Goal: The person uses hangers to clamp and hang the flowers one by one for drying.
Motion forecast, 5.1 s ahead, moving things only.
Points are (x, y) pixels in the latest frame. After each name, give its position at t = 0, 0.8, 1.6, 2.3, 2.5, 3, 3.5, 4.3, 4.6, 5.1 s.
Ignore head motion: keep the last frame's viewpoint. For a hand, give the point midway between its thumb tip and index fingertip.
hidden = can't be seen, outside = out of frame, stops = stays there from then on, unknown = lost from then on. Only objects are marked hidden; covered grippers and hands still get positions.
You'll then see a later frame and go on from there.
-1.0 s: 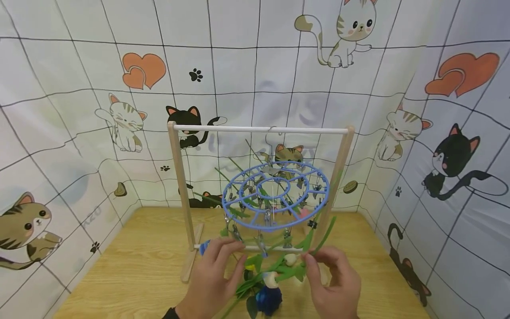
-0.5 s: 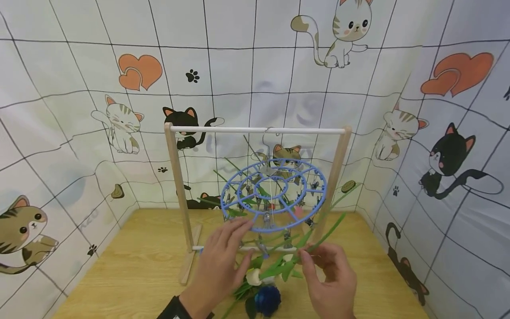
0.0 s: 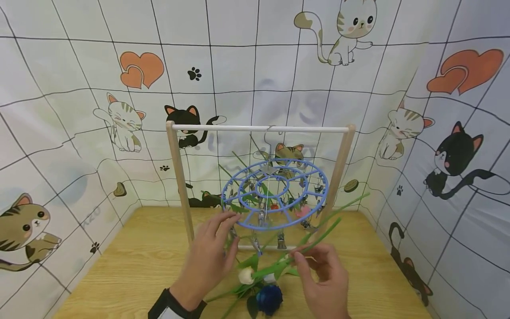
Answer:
white tulip: (295, 252) (279, 256) (275, 252) (269, 248) (268, 248) (267, 248) (263, 250) (261, 248) (270, 248) (270, 248)
left hand: (241, 228) (217, 240) (253, 238) (264, 238) (265, 239) (260, 239) (254, 241) (253, 236) (251, 234) (245, 231)
right hand: (303, 253) (289, 253) (282, 250) (278, 249) (277, 248) (274, 246) (268, 249) (265, 250) (268, 257) (275, 268)

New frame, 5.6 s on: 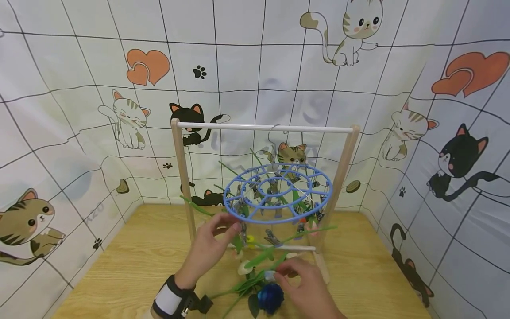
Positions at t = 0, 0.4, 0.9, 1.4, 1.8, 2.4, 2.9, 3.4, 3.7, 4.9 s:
pale blue tulip: (249, 285) (249, 285) (241, 289) (243, 295) (247, 290) (263, 280) (263, 279) (266, 271) (270, 267) (290, 257)
left hand: (243, 224) (240, 221) (236, 220) (236, 238) (236, 251) (234, 277) (239, 271) (254, 258) (252, 231) (238, 220)
right hand: (276, 273) (259, 286) (243, 298) (246, 296) (254, 288) (276, 280) (273, 279) (266, 276) (276, 272) (296, 261)

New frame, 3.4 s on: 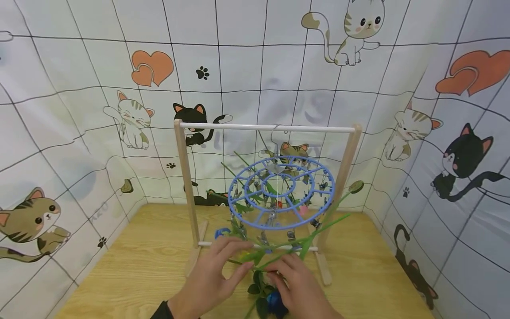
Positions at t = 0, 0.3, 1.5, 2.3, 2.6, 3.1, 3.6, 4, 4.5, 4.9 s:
pale blue tulip: (267, 270) (271, 266) (290, 255) (295, 258) (304, 253) (306, 247) (297, 246) (291, 245) (290, 241) (289, 235)
left hand: (256, 257) (253, 231) (240, 219) (218, 215) (236, 249) (289, 246) (274, 235) (275, 229) (276, 228) (272, 226)
right hand: (268, 276) (278, 272) (297, 260) (302, 262) (310, 253) (311, 246) (303, 242) (299, 241) (296, 238) (295, 235)

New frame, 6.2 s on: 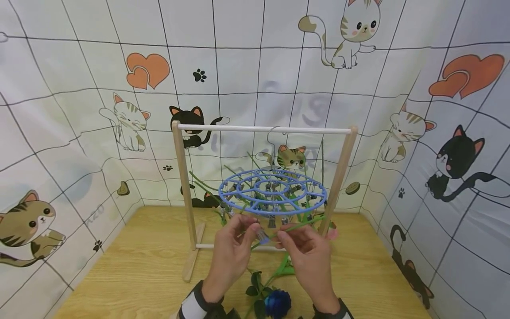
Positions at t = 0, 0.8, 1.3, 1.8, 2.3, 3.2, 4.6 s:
white tulip: (275, 276) (275, 276) (275, 276) (275, 276) (271, 282) (273, 288) (271, 291)
left hand: (262, 226) (264, 227) (256, 224) (254, 232) (255, 255) (250, 315) (253, 301)
right hand: (284, 232) (281, 237) (282, 245) (279, 271) (275, 282) (273, 289) (274, 290)

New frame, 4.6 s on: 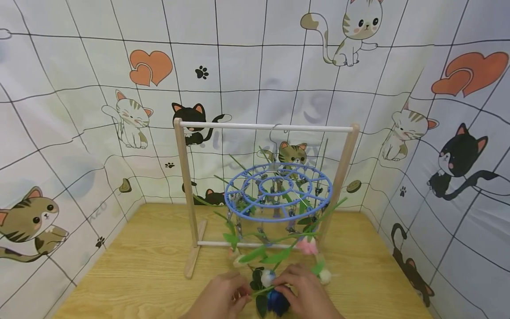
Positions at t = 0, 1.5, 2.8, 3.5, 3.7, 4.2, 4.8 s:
blue round clip hanger: (279, 190) (272, 189) (269, 192) (263, 191) stops
white tulip: (275, 286) (285, 277) (291, 261) (297, 250) (299, 248) (297, 243) (284, 245)
left hand: (255, 297) (237, 214) (208, 214) (248, 239) (249, 232) (251, 228) (256, 234)
right hand: (276, 287) (286, 279) (296, 265) (301, 251) (304, 248) (306, 243) (290, 245)

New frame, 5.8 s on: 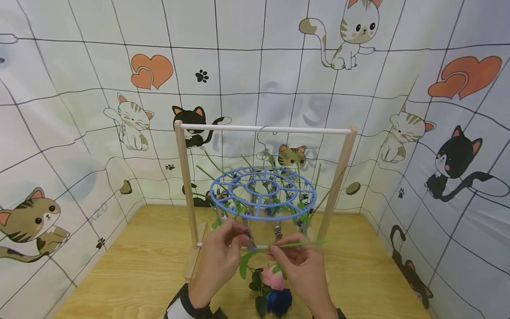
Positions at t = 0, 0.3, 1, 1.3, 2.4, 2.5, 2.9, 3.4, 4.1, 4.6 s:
white tulip: (271, 248) (268, 248) (265, 247) (266, 247) (242, 242) stops
dark blue rose: (274, 300) (274, 300) (274, 300) (274, 300) (274, 300) (274, 300) (272, 298) (270, 300) (280, 303) (288, 301)
left hand: (250, 236) (249, 237) (253, 236) (256, 233) (233, 241) (229, 244) (215, 267) (240, 292) (242, 305) (247, 293)
right hand: (277, 247) (273, 248) (270, 247) (273, 248) (274, 288) (273, 289) (267, 295) (272, 302) (285, 307) (287, 302)

